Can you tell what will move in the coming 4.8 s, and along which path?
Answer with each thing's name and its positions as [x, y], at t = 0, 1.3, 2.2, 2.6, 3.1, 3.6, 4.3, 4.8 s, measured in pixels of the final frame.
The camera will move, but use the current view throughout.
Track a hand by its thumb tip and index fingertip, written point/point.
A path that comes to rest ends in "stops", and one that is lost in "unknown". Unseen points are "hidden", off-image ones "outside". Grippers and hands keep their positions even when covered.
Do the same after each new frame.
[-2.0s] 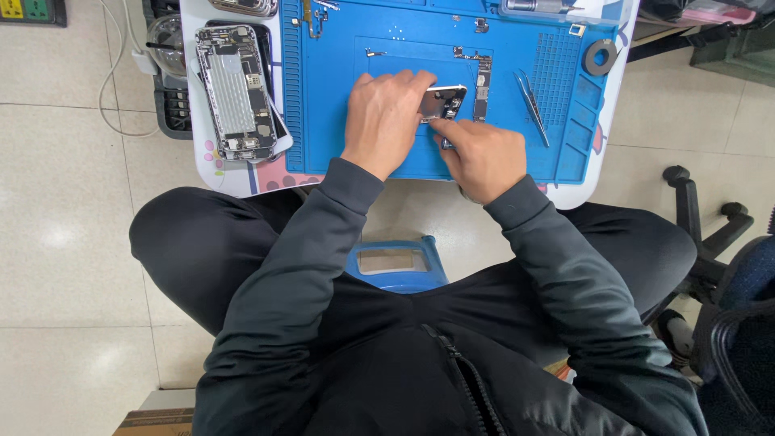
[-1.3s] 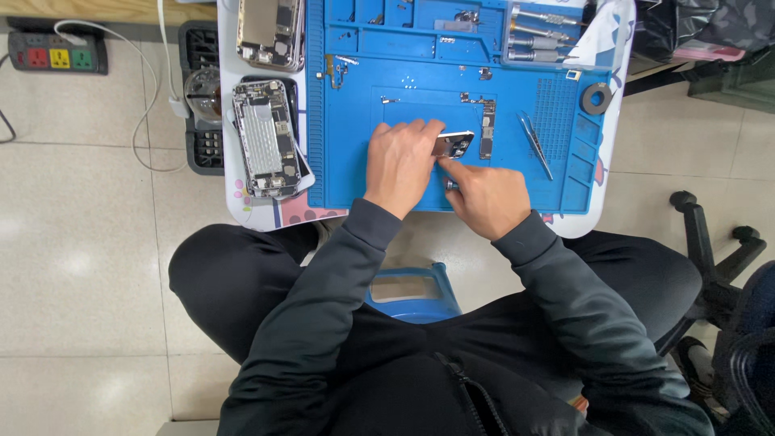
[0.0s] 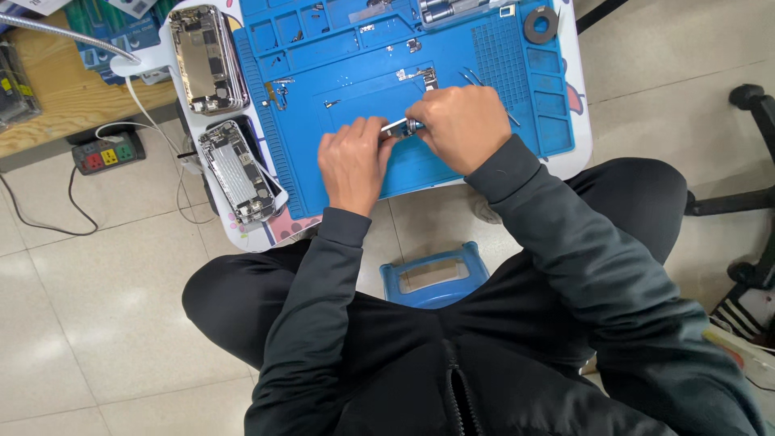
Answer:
opened phone housing: [395, 128] [381, 143] [388, 137] [389, 137] [389, 138] [382, 140] [388, 141] [379, 146]
left hand: [391, 143]/[384, 130] [357, 62]/[358, 61] [369, 26]/[378, 35] [368, 28]/[379, 25] [370, 27]/[379, 28] [389, 30]/[386, 44] [361, 119]/[365, 123] [347, 120]/[351, 124]
right hand: [423, 127]/[419, 119] [418, 127]/[414, 120] [427, 116]/[432, 127] [436, 116]/[439, 132] [434, 118]/[438, 134] [422, 121]/[434, 131] [420, 133]/[411, 127] [411, 136]/[405, 131]

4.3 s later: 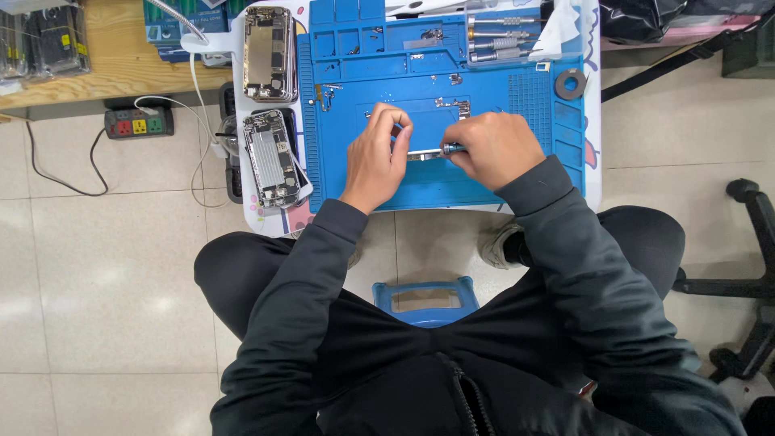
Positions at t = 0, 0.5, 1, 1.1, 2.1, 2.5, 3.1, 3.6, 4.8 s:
light blue precision screwdriver: [452, 149] [452, 151] [506, 135] [500, 125] [467, 124] stops
right hand: [455, 152]/[448, 145] [446, 153]/[442, 148] [532, 95]/[482, 97] [536, 90]/[475, 100] [442, 118]/[435, 126] [442, 121]/[436, 126] [448, 117]/[440, 123] [446, 119]/[440, 124] [453, 117]/[445, 124]

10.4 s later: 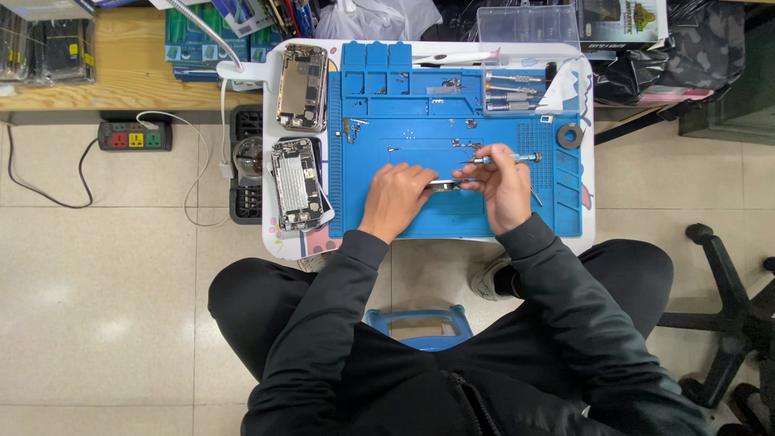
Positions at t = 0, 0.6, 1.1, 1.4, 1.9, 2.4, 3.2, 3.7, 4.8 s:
light blue precision screwdriver: [505, 159] [550, 168] [558, 180] [532, 175] [502, 159] [475, 165] [463, 171] [459, 169] hidden
left hand: [431, 191]/[432, 183] [429, 189]/[432, 182] [429, 189]/[432, 180] [427, 189]/[432, 181] [421, 189]/[427, 178] stops
right hand: [497, 148]/[479, 157] [552, 159]/[534, 165] [551, 167]/[537, 182] [543, 166]/[509, 171] [510, 142]/[501, 156] [475, 152]/[474, 164] [449, 166]/[454, 173] [443, 166]/[451, 174] [439, 169]/[442, 166]

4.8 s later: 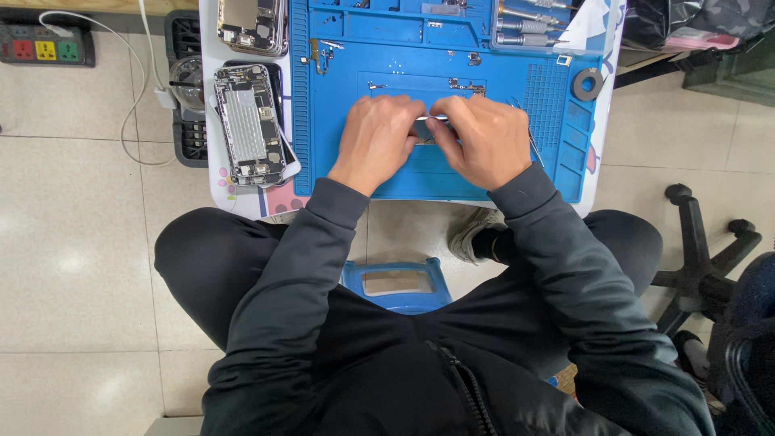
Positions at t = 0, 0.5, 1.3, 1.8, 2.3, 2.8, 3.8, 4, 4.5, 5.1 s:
left hand: [408, 135]/[419, 119] [405, 128]/[411, 125] [403, 128]/[412, 125] [401, 128]/[404, 132] [401, 126]/[400, 129] [409, 128]/[403, 131] [409, 132]/[403, 136] [413, 131]/[405, 135] [407, 129]/[403, 137] [408, 133]/[410, 134]
right hand: [434, 117]/[438, 114] [428, 112]/[430, 111] [445, 110]/[439, 108] [436, 106]/[427, 105] [424, 103]/[431, 103] [433, 107]/[434, 107] [426, 111]/[431, 111] [432, 110]/[437, 115] stops

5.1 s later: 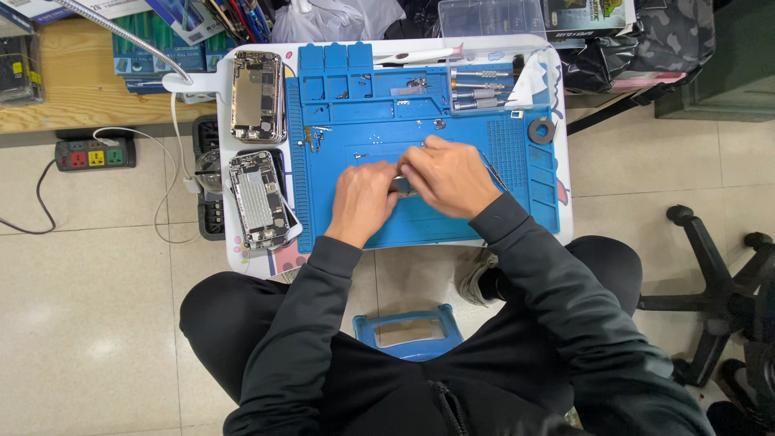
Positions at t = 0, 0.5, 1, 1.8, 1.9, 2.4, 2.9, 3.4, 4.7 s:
right hand: [407, 166]/[413, 171] [410, 167]/[411, 169] [407, 168]/[412, 170] [411, 167]/[413, 167] [405, 169]/[409, 167] [402, 173]/[407, 170] [403, 170]/[407, 168] [399, 171]/[406, 172] [585, 147]/[560, 155]

